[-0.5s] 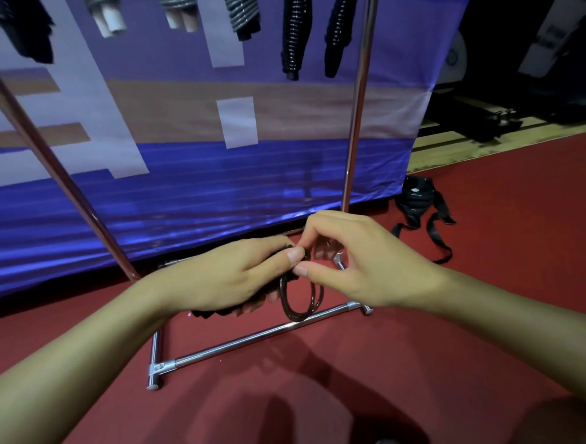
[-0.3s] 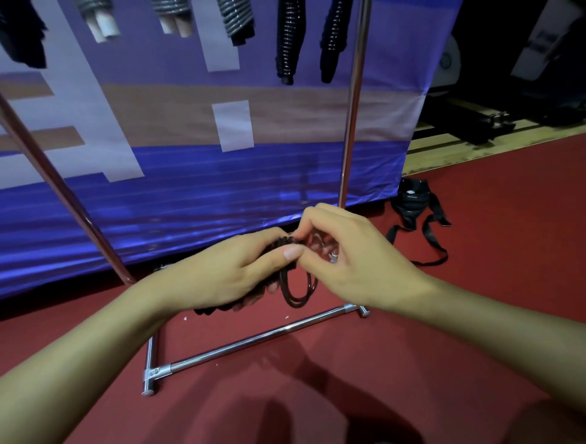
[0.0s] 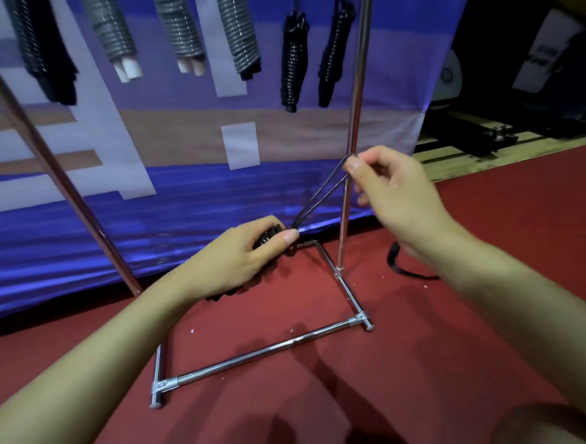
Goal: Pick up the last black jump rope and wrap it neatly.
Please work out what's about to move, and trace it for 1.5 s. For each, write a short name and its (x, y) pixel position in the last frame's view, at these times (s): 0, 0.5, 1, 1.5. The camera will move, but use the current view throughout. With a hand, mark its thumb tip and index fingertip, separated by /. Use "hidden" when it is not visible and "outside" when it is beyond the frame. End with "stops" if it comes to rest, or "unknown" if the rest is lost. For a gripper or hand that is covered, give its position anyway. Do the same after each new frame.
coiled black jump rope: (260, 256) (283, 104) (323, 60) (321, 69)
left hand: (297, 230)/(288, 246) (322, 64)/(313, 90) (352, 16)/(331, 37) (346, 44)/(319, 42)
right hand: (346, 160)/(348, 175) outside outside outside

